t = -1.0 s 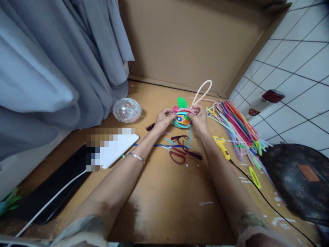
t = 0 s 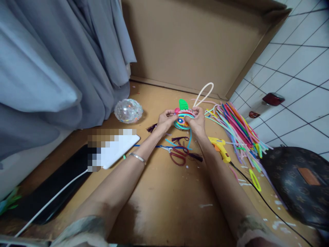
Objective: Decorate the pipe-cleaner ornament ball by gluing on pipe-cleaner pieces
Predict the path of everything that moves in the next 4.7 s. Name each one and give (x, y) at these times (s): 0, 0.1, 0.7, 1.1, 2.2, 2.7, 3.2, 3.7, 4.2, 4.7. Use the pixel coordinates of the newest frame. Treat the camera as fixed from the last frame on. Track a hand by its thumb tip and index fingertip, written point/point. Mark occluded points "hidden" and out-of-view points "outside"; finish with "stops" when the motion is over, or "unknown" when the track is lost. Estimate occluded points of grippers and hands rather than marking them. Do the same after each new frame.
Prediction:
long dark blue pipe cleaner: (161, 147) (161, 147) (161, 147) (161, 147) (161, 147) (161, 147) (161, 147) (161, 147) (147, 151) (152, 150)
left hand: (179, 117)/(175, 114) (179, 117)/(176, 113) (177, 116)/(175, 114) (171, 112)/(171, 113) (173, 122)/(176, 125) (177, 143)/(177, 142) (180, 147)/(180, 147) (178, 148)/(179, 151) (171, 142)/(172, 144) (179, 146)/(181, 147)

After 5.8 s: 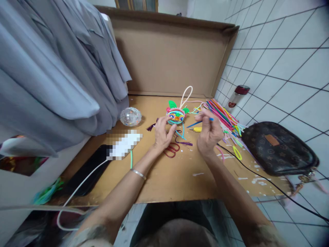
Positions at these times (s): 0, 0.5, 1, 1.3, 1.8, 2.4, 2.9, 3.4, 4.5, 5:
long dark blue pipe cleaner: (197, 123) (198, 140) (193, 139) (193, 139) (194, 138) (201, 113) (201, 114) (202, 117) (203, 118) (209, 128)
left hand: (175, 124)/(173, 119) (173, 122)/(167, 111) (172, 122)/(166, 112) (171, 121)/(165, 114) (174, 118)/(167, 109) (178, 115)/(177, 113) (176, 116)/(176, 111) (177, 118)/(179, 113) (178, 118)/(177, 108) (176, 117)/(178, 112)
right hand: (205, 118)/(197, 108) (190, 113)/(189, 113) (185, 111)/(183, 114) (184, 110)/(184, 112) (185, 111)/(183, 111) (184, 112)/(181, 114) (184, 110)/(180, 112) (182, 113)/(178, 113) (185, 112)/(181, 113) (187, 120)/(183, 121)

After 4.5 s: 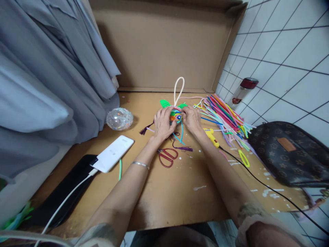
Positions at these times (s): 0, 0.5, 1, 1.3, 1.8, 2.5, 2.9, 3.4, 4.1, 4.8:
long dark blue pipe cleaner: (205, 119) (214, 134) (212, 147) (188, 125) (135, 86) (178, 120) (177, 123) (196, 162) (178, 187) (178, 187)
short dark blue pipe-cleaner piece: hidden hidden hidden hidden hidden hidden hidden hidden (161, 144) (155, 133)
red-handled scissors: (166, 156) (166, 156) (166, 156) (166, 156) (168, 147) (167, 152) (166, 155) (164, 189) (175, 180) (163, 157)
left hand: (175, 120)/(174, 108) (173, 119)/(175, 113) (173, 138)/(173, 137) (165, 133)/(166, 134) (150, 124)/(150, 128) (160, 140)/(159, 141) (160, 144)/(158, 144) (164, 166)/(163, 165) (161, 148)/(158, 148) (159, 130)/(154, 132)
right hand: (184, 113)/(179, 114) (186, 123)/(181, 123) (175, 137)/(173, 138) (171, 141)/(166, 138) (167, 151)/(165, 143) (157, 154)/(163, 144) (155, 155)/(163, 148) (154, 179)/(166, 182) (178, 178)/(175, 171) (168, 158)/(165, 152)

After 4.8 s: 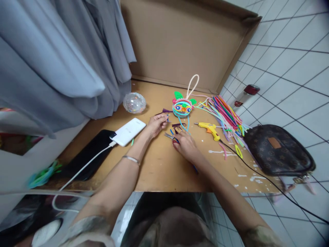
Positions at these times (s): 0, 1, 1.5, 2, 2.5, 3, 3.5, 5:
short dark blue pipe-cleaner piece: (168, 119) (180, 123) (192, 122) (183, 118) stops
yellow hot glue gun: (210, 128) (210, 128) (210, 128) (206, 119) (204, 119) stops
left hand: (172, 117)/(167, 119) (183, 125)/(179, 124) (194, 125)/(191, 125) (186, 120)/(182, 121) (187, 121)/(183, 122) (187, 122)/(183, 123) (186, 123)/(183, 123) (183, 124)/(182, 123)
right hand: (175, 143)/(172, 139) (195, 121)/(194, 122) (207, 130)/(212, 132) (200, 123)/(204, 123) stops

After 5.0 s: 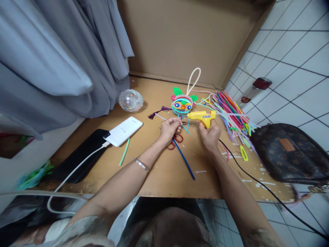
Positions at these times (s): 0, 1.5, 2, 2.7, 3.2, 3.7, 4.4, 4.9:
short dark blue pipe-cleaner piece: (181, 119) (181, 119) (182, 120) (184, 125) (189, 133) (190, 135) (191, 132) (190, 132)
yellow hot glue gun: (204, 117) (206, 116) (210, 118) (210, 127) (218, 132) stops
left hand: (181, 122)/(181, 121) (182, 122)/(181, 122) (182, 122)/(181, 121) (185, 124)/(184, 122) (187, 131)/(190, 125) (189, 134)/(191, 128) (195, 132)/(189, 133) (194, 133)/(188, 133)
right hand: (200, 123)/(203, 122) (201, 123)/(204, 121) (205, 122)/(210, 122) (207, 130)/(215, 129) (193, 127)/(192, 129) (190, 134)/(189, 135) (189, 130)/(192, 131) (189, 129)/(192, 129)

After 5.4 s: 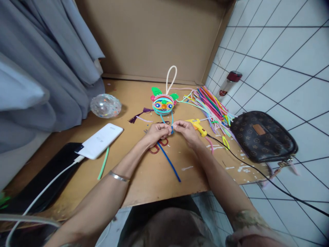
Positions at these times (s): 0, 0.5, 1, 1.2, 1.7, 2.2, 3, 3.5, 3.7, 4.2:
short dark blue pipe-cleaner piece: (172, 130) (170, 126) (166, 123) stops
yellow hot glue gun: (197, 126) (193, 123) (186, 115) (185, 115) (185, 114) (184, 115) (186, 113) (189, 113) (196, 115) (191, 120)
left hand: (173, 132)/(170, 132) (169, 128)/(169, 128) (165, 125)/(166, 125) (165, 125)/(166, 125) (165, 125)/(166, 125) (165, 125)/(166, 125) (165, 124)/(165, 125) (166, 124)/(165, 125) (166, 124)/(165, 124) (168, 123)/(163, 127)
right hand: (172, 124)/(174, 128) (192, 126)/(199, 125) (184, 120)/(189, 123) (183, 121)/(188, 123) (184, 120)/(190, 123) (183, 121)/(189, 123) (184, 119)/(191, 121) (186, 119)/(191, 118) (193, 119)/(197, 120) (192, 118)/(192, 118)

